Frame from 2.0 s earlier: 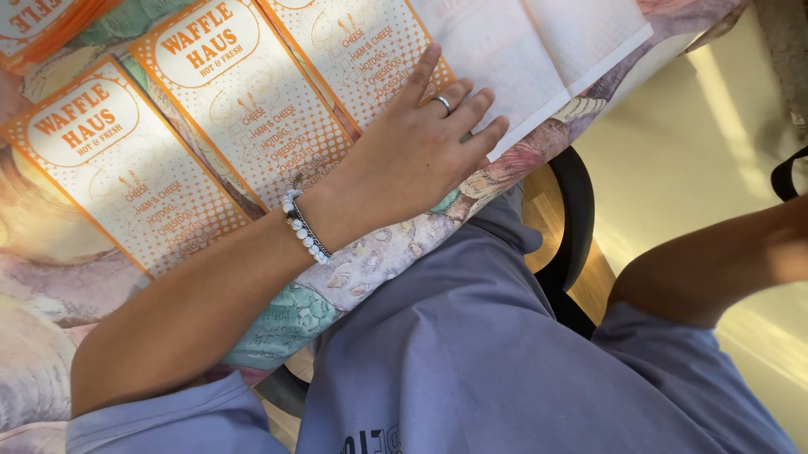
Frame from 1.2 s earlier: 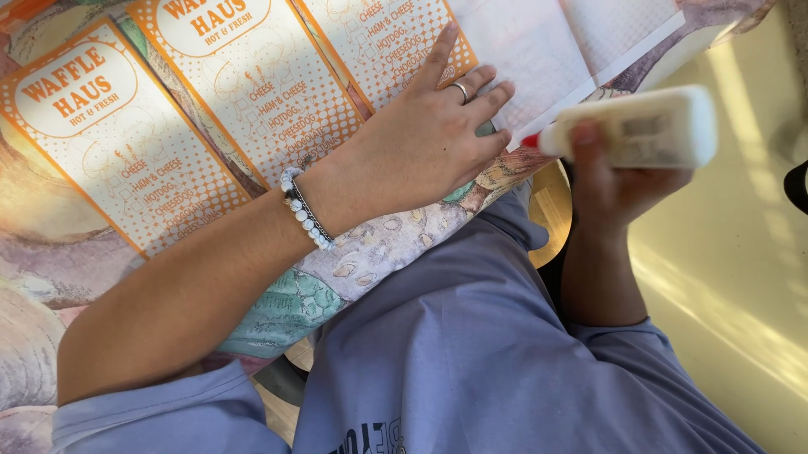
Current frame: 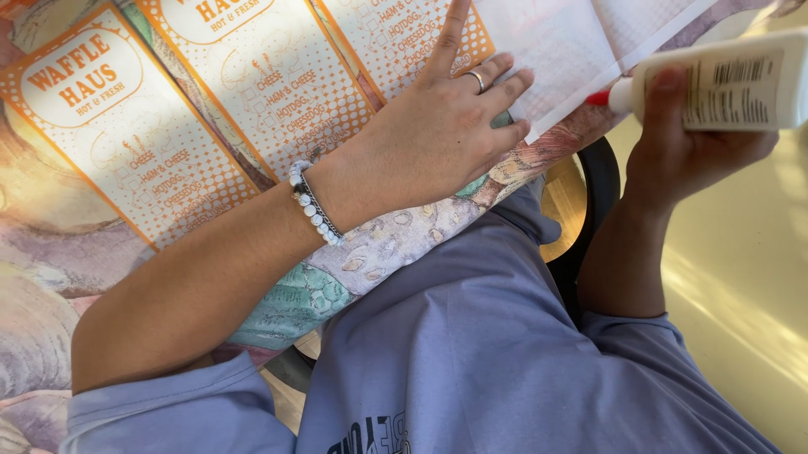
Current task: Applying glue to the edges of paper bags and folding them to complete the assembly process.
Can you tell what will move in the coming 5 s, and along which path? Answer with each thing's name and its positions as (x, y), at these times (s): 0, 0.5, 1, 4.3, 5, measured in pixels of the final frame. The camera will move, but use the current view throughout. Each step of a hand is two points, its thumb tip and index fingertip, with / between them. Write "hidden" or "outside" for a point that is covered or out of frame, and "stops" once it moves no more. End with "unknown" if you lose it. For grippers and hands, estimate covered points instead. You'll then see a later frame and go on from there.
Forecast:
white glue bottle with red nozzle: (713, 86) (714, 77) (689, 95) (690, 60) (650, 54)
orange and white Waffle Haus paper bag: (587, 35) (587, 36) (585, 33) (625, 14) (564, 7)
left hand: (513, 146)/(521, 130) (510, 149)/(519, 128) (510, 145)/(519, 127) (420, 53)/outside (272, 195)/(236, 113)
right hand: (671, 61)/(708, 93) (676, 52)/(712, 68) (649, 75)/(683, 87) (652, 54)/(673, 43) (613, 62)/(635, 50)

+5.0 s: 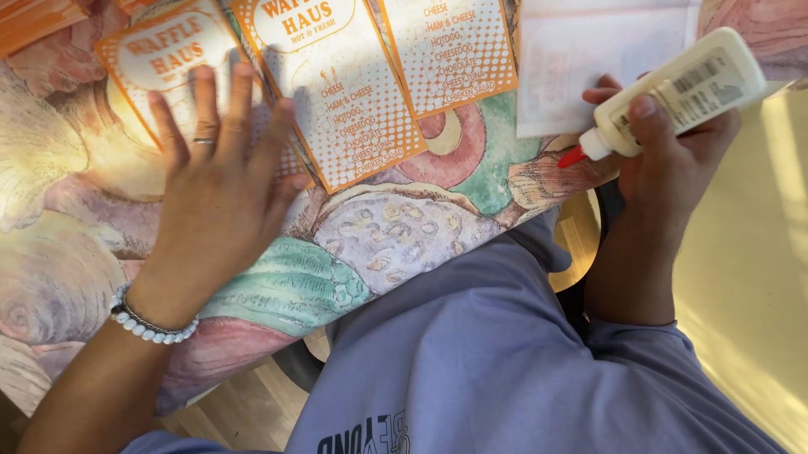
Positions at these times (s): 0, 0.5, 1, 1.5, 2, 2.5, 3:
white glue bottle with red nozzle: (675, 95) (650, 122) (713, 115) (675, 150) (709, 143) (736, 138) (740, 130)
orange and white Waffle Haus paper bag: (600, 44) (600, 52) (596, 65) (592, 65) stops
left hand: (312, 181)/(292, 103) (342, 206)/(350, 111) (497, 169)/(539, 130) (497, 185)/(537, 150) stops
right hand: (640, 97)/(662, 89) (610, 115)/(620, 101) (676, 118)/(684, 105) (633, 133)/(662, 131) (666, 123)/(701, 135) (698, 118)/(737, 128) (704, 116)/(753, 122)

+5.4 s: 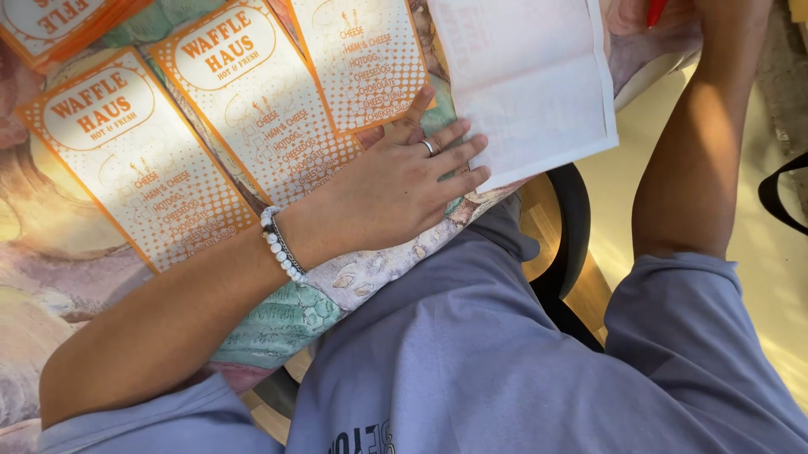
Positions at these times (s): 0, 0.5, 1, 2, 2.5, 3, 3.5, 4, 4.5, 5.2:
orange and white Waffle Haus paper bag: (524, 76) (538, 100) (512, 101) (525, 124) (544, 113) (529, 170) (517, 168) (505, 187) (505, 178) (511, 179)
left hand: (460, 202)/(483, 174) (460, 198)/(493, 177) (432, 139)/(423, 145) (469, 192)/(485, 154) (469, 190)/(487, 174) (495, 169)/(470, 167) (480, 150)/(481, 125) (463, 140)/(470, 129) (463, 143)/(472, 131) (464, 191)/(466, 152)

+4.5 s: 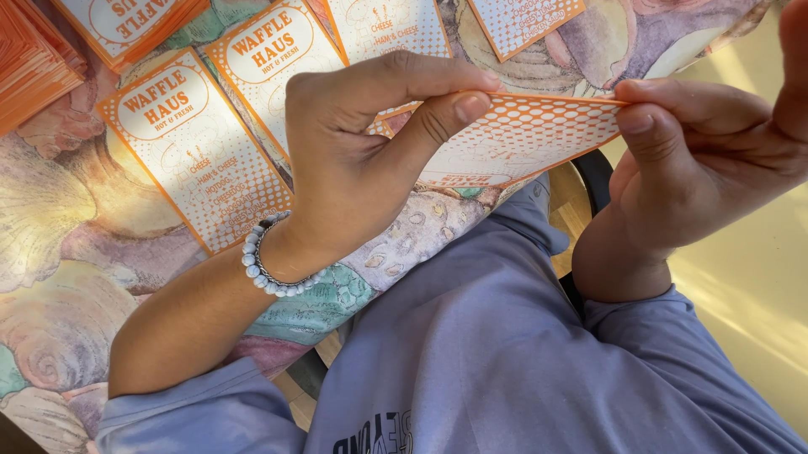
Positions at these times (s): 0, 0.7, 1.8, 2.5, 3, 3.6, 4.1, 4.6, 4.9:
orange and white Waffle Haus paper bag: (524, 139) (529, 135) (521, 105) (528, 108) (544, 127) (526, 135) (533, 121) (545, 120) (587, 124)
left hand: (480, 93)/(489, 82) (482, 137)/(483, 97) (448, 62)/(444, 58) (449, 74)/(436, 82) (466, 128)/(472, 91) (480, 216)/(496, 141) (479, 211)/(490, 147) (484, 206)/(506, 148) (523, 208)/(565, 165)
right hand: (640, 102)/(771, 24) (613, 86)/(716, 47) (617, 61)/outside (628, 46)/outside (597, 37)/(608, 21) (540, 97)/(514, 85) (627, 52)/(584, 43) (676, 60)/(624, 30) (578, 155)/(649, 92)

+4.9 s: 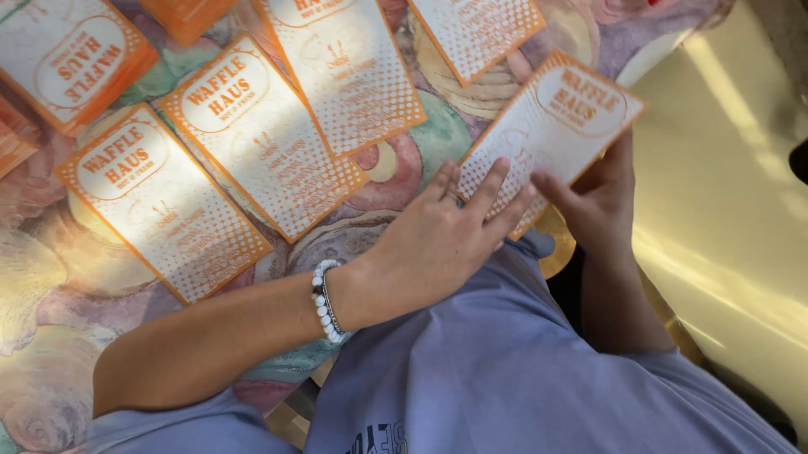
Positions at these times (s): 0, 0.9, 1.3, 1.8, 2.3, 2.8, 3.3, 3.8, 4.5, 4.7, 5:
white glue bottle with red nozzle: hidden hidden outside outside outside outside outside (641, 9) (628, 80) (581, 120) (566, 121)
orange and white Waffle Haus paper bag: (343, 66) outside outside outside (528, 13) (508, 17) (507, 19) (528, 37) (517, 54) stops
left hand: (492, 233)/(530, 188) (461, 43)/(469, 58) (454, 4)/outside (477, 45)/outside (444, 30)/outside (488, 96)/(507, 40) (491, 94)/(516, 29) (510, 106)/(531, 30) (468, 126)/(510, 58) (464, 138)/(512, 56) (460, 146)/(512, 61)

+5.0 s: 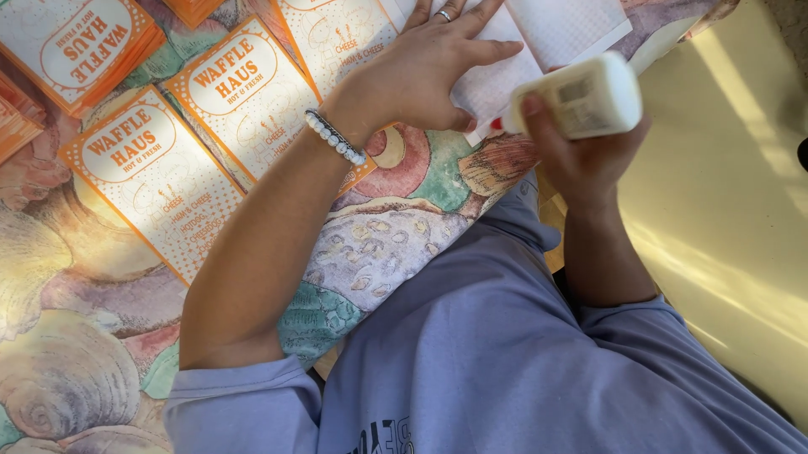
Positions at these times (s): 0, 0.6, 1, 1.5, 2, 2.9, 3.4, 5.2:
white glue bottle with red nozzle: (574, 101) (590, 90) (601, 86) (597, 85) (606, 93) (627, 73) (618, 93) (793, 111)
orange and white Waffle Haus paper bag: (528, 44) (529, 46) (530, 50) (531, 51) (531, 52) (534, 56) (535, 56) (568, 23)
left hand: (466, 133)/(519, 48) (468, 132)/(522, 49) (471, 131)/(520, 45) (473, 128)/(519, 42) (470, 127)/(518, 42) (468, 126)/(518, 42) (473, 131)/(518, 40) outside
right hand: (530, 95)/(554, 82) (553, 84)/(589, 73) (566, 80)/(624, 72) (563, 80)/(614, 66) (573, 83)/(618, 66) (600, 68)/(667, 69) (593, 80)/(641, 73) (758, 98)/(801, 108)

